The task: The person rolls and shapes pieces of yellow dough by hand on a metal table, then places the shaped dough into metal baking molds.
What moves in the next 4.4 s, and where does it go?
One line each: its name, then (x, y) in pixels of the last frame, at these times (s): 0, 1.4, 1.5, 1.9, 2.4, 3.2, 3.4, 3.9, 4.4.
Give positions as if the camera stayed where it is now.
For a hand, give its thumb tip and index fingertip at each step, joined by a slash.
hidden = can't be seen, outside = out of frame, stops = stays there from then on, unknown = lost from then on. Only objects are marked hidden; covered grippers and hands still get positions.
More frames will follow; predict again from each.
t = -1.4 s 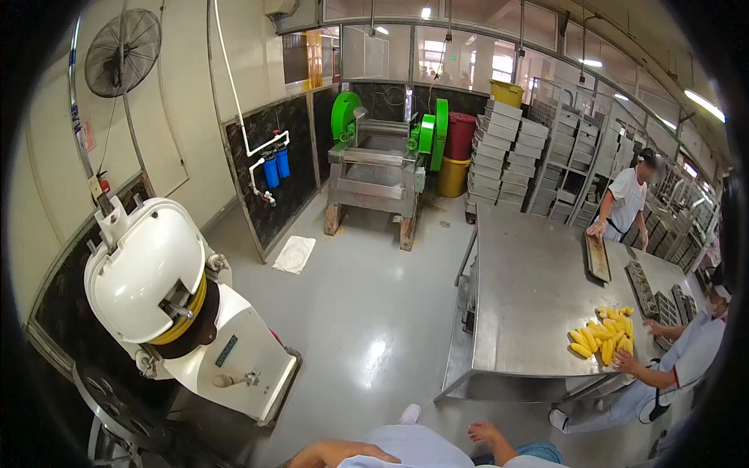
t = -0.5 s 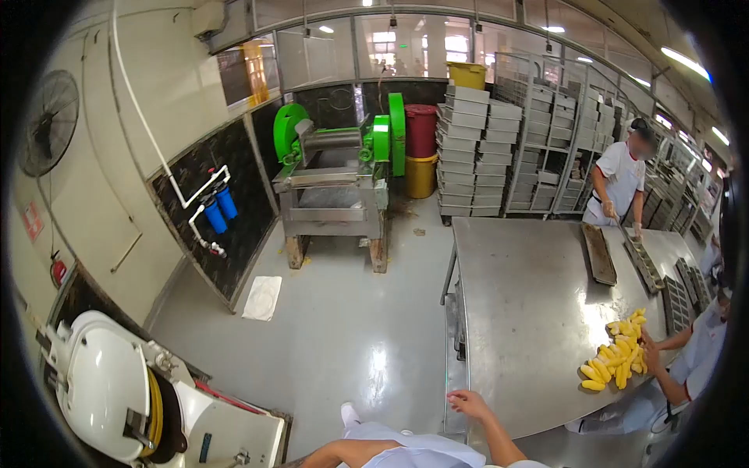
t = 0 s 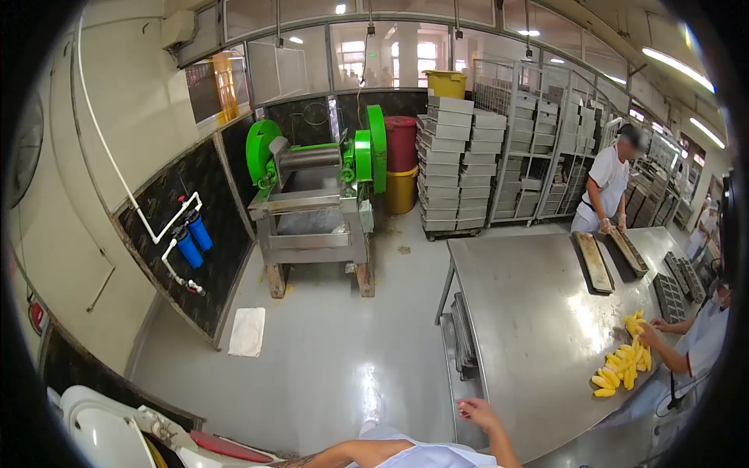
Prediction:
left hand: (394, 467)/(413, 459) (328, 420)/(341, 428) (334, 429)/(345, 438) (394, 462)/(392, 467) outside (620, 377)/(617, 365) (624, 382)/(623, 368) (618, 384)/(617, 368) (625, 366)/(620, 368)
right hand: (461, 404)/(459, 402) (447, 406)/(446, 405) (454, 424)/(453, 422) outside outside unknown

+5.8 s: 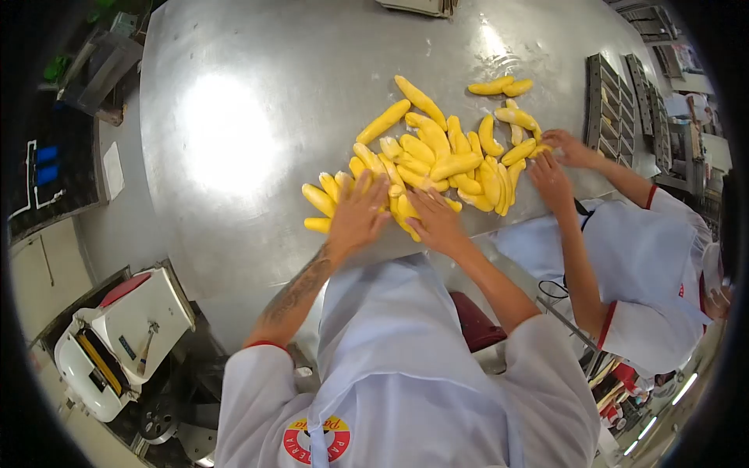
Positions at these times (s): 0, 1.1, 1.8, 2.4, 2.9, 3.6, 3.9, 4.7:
pile of yellow dough pieces: (412, 175) (429, 176) stops
long yellow dough piece: (420, 102) (427, 105) (565, 121) (579, 129) stops
long yellow dough piece: (383, 122) (400, 125) (576, 99) (563, 119) stops
yellow dough piece: (490, 87) (490, 87) (490, 87) (489, 87) (407, 98) stops
long yellow dough piece: hidden (540, 143) (540, 143) (523, 134) (525, 157) (544, 104) stops
yellow dough piece: hidden (518, 119) (518, 119) (518, 119) (507, 114) (519, 99) (609, 188) (594, 153)
yellow dough piece: hidden hidden hidden (485, 144) (485, 144) (485, 144) (488, 124) (499, 153)
left hand: (388, 208)/(383, 177) (391, 138)/(387, 123) (575, 78)/(549, 56) (494, 81)/(483, 77) (505, 129)/(506, 99) (549, 102)/(542, 92) (531, 115)/(525, 94) (555, 155)/(547, 148)
right hand: (410, 212)/(412, 184) (401, 131)/(412, 111) (592, 150)/(592, 148) (526, 136)/(536, 127) (554, 146)/(535, 144) (569, 120)/(564, 115) (640, 175)/(634, 176) (579, 170)/(586, 164)

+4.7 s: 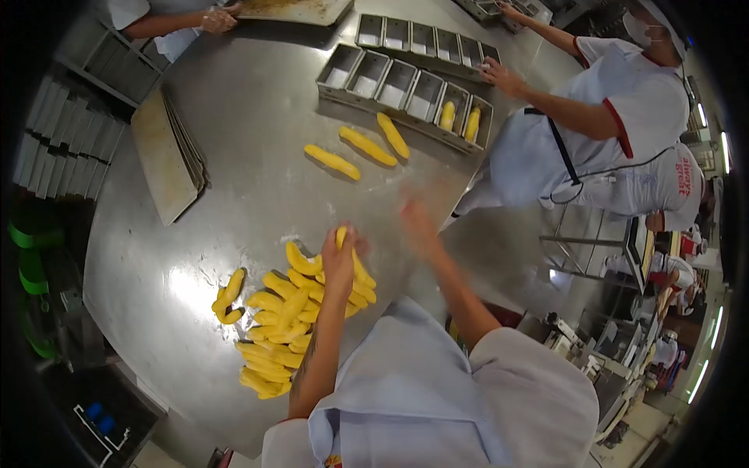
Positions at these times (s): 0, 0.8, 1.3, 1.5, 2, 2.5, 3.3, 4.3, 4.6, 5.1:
pile of yellow dough pieces: (296, 316) (296, 316) (296, 316) (296, 316) (296, 316) (296, 316) (296, 316) (279, 330) (279, 320) (273, 323)
yellow dough piece: (232, 289) (232, 289) (233, 286) (234, 279) (204, 297) (204, 283) (330, 72) (330, 72) hidden hidden
long yellow dough piece: (332, 161) (332, 161) (320, 171) (315, 168) (403, 34) (363, 73) (363, 73) (363, 73) hidden hidden
yellow dough piece: (342, 238) (415, 107) (415, 107) (415, 107) (415, 107) (415, 107) (415, 107) hidden hidden hidden
left hand: (354, 233)/(353, 221) (298, 272)/(293, 261) (236, 290)/(217, 280) (236, 289)/(223, 285) (198, 301)/(211, 301) (210, 292)/(212, 288) (242, 297)/(226, 290) (313, 361)/(281, 345) (273, 310)/(249, 296) (334, 332)/(312, 314)
right hand: (406, 201)/(414, 180) (370, 184)/(377, 162) (321, 182)/(326, 166) (316, 181)/(319, 163) (412, 5)/(392, 10) (305, 179)/(315, 161) (308, 115)/(319, 106) (297, 335)/(296, 308) (290, 244)/(294, 215) (341, 270)/(357, 256)

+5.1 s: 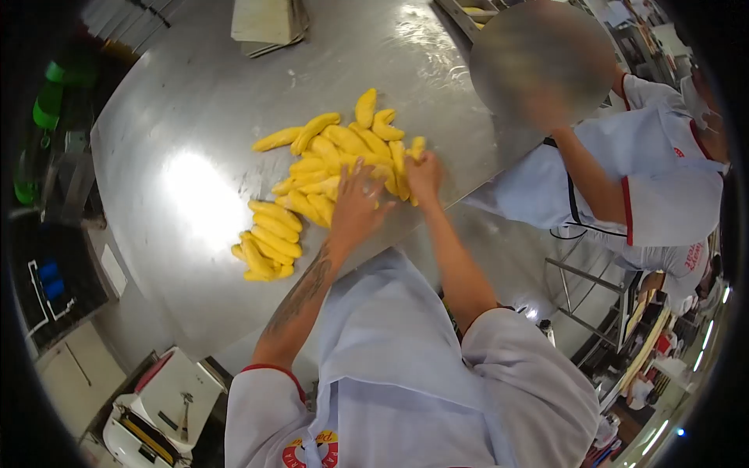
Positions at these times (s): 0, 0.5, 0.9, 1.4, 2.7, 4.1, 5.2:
yellow dough piece: (417, 152) (547, 63) (539, 66) (527, 72) hidden hidden hidden
yellow dough piece: (399, 167) (423, 181) (397, 158) (462, 105) (462, 105) hidden hidden
yellow dough piece: hidden hidden (404, 177) (555, 108) hidden hidden hidden
yellow dough piece: hidden hidden hidden hidden (457, 147) (501, 60) hidden
yellow dough piece: (385, 125) (385, 125) (385, 125) (385, 125) (403, 128) (470, 57) hidden
left hand: (390, 206)/(380, 173) (415, 198)/(423, 167) (395, 165)/(395, 147) (442, 116)/(424, 100) (417, 127)/(402, 106) (326, 126)/(316, 122) (445, 22)/(434, 14)
right hand: (409, 159)/(427, 156) (535, 77)/(551, 67) (411, 186)/(413, 165) (561, 92)/(558, 79) (434, 140)/(449, 124) (395, 120)/(398, 106) (528, 30)/(538, 27)

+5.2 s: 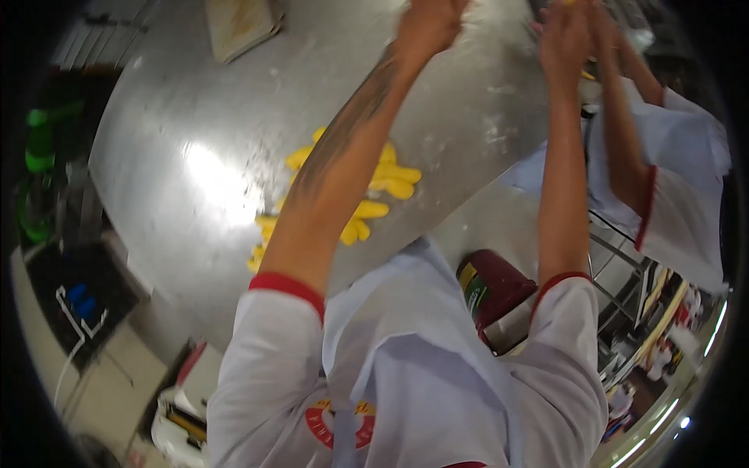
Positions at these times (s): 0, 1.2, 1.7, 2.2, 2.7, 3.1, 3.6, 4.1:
yellow dough piece: hidden (633, 41) (534, 57) (534, 57) hidden hidden hidden hidden
long yellow dough piece: hidden (400, 177) (379, 119) (303, 142) (387, 102) (392, 105) (411, 83) (418, 85)
short yellow dough piece: hidden (398, 194) (397, 129) (430, 127) (449, 127) (454, 130) (517, 17) (517, 17)
left hand: (446, 0)/outside (398, 181)/(390, 166) (387, 113)/(378, 111) (270, 116)/(285, 113) (411, 111)/(392, 79) (400, 121)/(390, 98) (393, 71)/(392, 60) (407, 92)/(400, 66)
right hand: (557, 9)/(568, 4) (604, 34)/(626, 26) (417, 122)/(395, 113) (445, 109)/(422, 100) (440, 125)/(455, 101) (455, 126)/(462, 106) (511, 44)/(510, 37) (430, 70)/(430, 54)

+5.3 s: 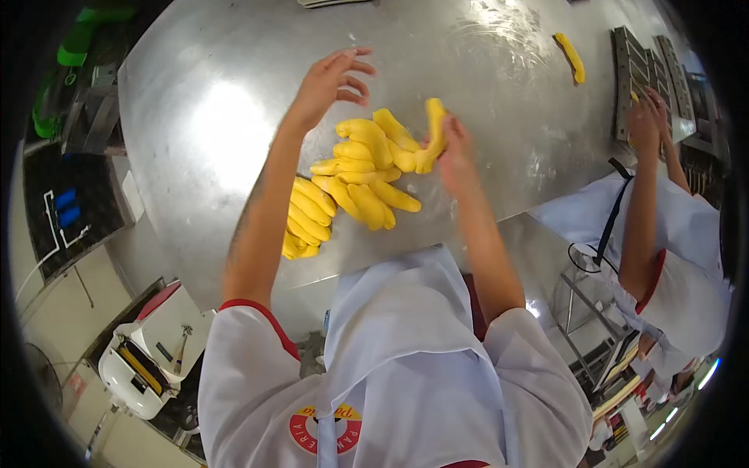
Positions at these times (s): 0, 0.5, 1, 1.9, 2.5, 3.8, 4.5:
yellow dough piece: (433, 135) (559, 43) (539, 40) hidden hidden hidden hidden
yellow dough piece: (396, 130) (405, 138) (644, 117) (548, 62) (548, 62) hidden hidden
long yellow dough piece: hidden hidden hidden (389, 144) (440, 197) (565, 64) (565, 64)
yellow dough piece: hidden hidden hidden hidden hidden (391, 135) (594, 103)
yellow dough piece: hidden hidden hidden hidden hidden (317, 136) (507, 72)
left hand: (383, 89)/(385, 77) (406, 152)/(402, 129) (374, 154)/(372, 125) (419, 101)/(405, 103) (358, 101)/(345, 106) (318, 106)/(330, 109) (535, 91)/(510, 59)
right hand: (446, 122)/(438, 114) (564, 63)/(573, 49) (652, 131)/(635, 94) (382, 148)/(388, 123) (461, 153)/(447, 139) (382, 138)/(394, 126) (592, 133)/(588, 124)

